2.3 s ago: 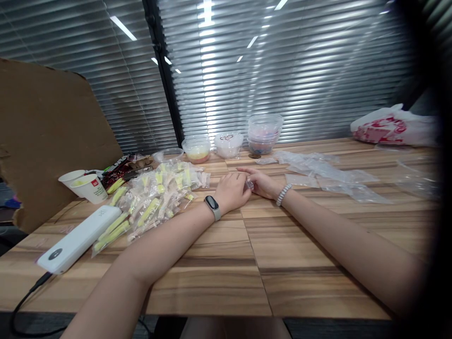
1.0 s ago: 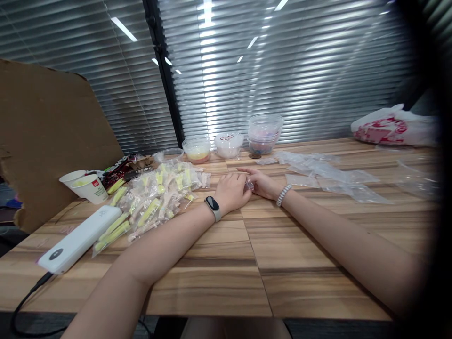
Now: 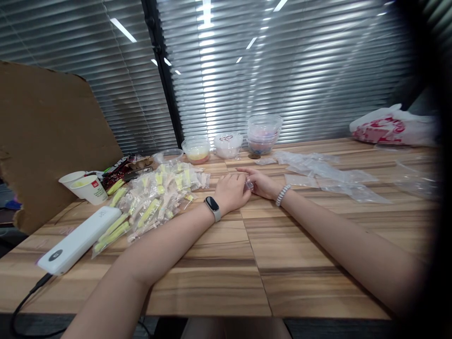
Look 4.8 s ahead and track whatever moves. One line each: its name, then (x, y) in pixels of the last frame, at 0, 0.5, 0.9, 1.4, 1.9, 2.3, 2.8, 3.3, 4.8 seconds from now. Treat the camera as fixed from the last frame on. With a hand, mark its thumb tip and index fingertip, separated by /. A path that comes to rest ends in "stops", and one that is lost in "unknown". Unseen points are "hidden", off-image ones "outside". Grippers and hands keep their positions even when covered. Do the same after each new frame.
right hand: (245, 183)/(237, 170) (245, 183)/(237, 169) (245, 183)/(237, 169) (245, 183)/(237, 169) (250, 178)/(243, 167) (257, 153)/(247, 159) (243, 158)/(234, 157) (245, 157)/(237, 157) (252, 151)/(244, 154)

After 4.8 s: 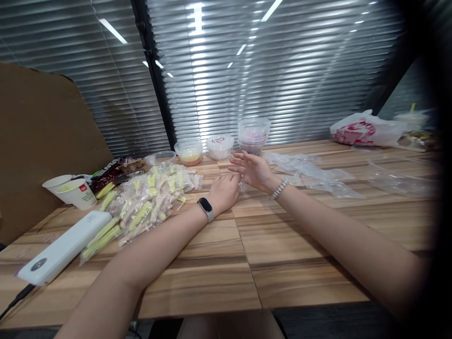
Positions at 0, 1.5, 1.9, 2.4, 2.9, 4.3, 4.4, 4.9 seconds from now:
small clear plastic bag: (241, 186) (234, 185) (233, 184) (233, 185) hidden (226, 186) (226, 186) (231, 183)
right hand: (242, 153)/(235, 155) (236, 181)/(234, 174) (235, 183)/(230, 175) (234, 190)/(228, 178) (234, 189)/(229, 179) (231, 193)/(230, 178) stops

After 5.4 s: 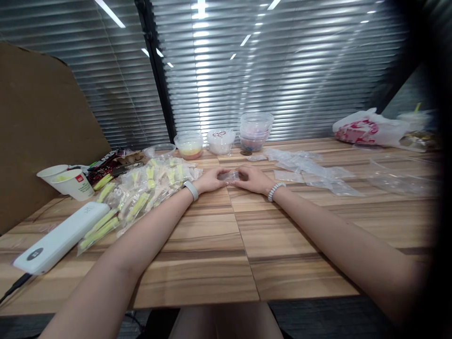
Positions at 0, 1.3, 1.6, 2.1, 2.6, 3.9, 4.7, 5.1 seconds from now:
left hand: (231, 183)/(233, 171) (228, 175)/(231, 168) (228, 173)/(233, 170) (226, 176)/(232, 173) (226, 171)/(231, 171) (221, 166)/(224, 174) (220, 163)/(225, 169) (219, 163)/(225, 168)
right hand: (232, 182)/(238, 178) (233, 180)/(231, 169) (234, 177)/(232, 168) (233, 181)/(230, 173) (232, 186)/(229, 170) (231, 188)/(230, 173) (233, 182)/(235, 175) (233, 179)/(237, 175)

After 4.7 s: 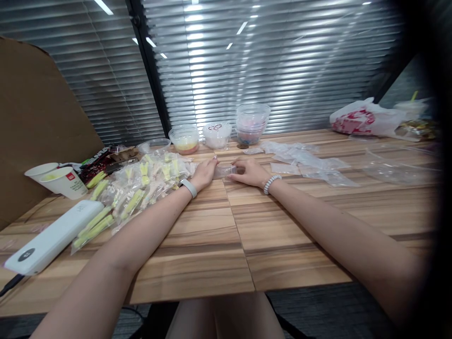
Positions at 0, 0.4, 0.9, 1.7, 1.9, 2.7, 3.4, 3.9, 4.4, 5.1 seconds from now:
left hand: (216, 157)/(222, 163) (215, 157)/(221, 162) (215, 156)/(219, 159) (228, 174)/(227, 155) (228, 175)/(232, 159) (230, 175)/(232, 163) (228, 175)/(229, 160) (226, 171)/(225, 161) (225, 171)/(225, 162) (225, 171)/(224, 166)
right hand: (229, 176)/(231, 169) (230, 173)/(233, 168) (230, 173)/(231, 161) (229, 172)/(231, 159) (229, 174)/(230, 159) (228, 177)/(227, 162) (229, 176)/(230, 160) (229, 173)/(229, 165) (229, 177)/(226, 167) (230, 175)/(231, 169)

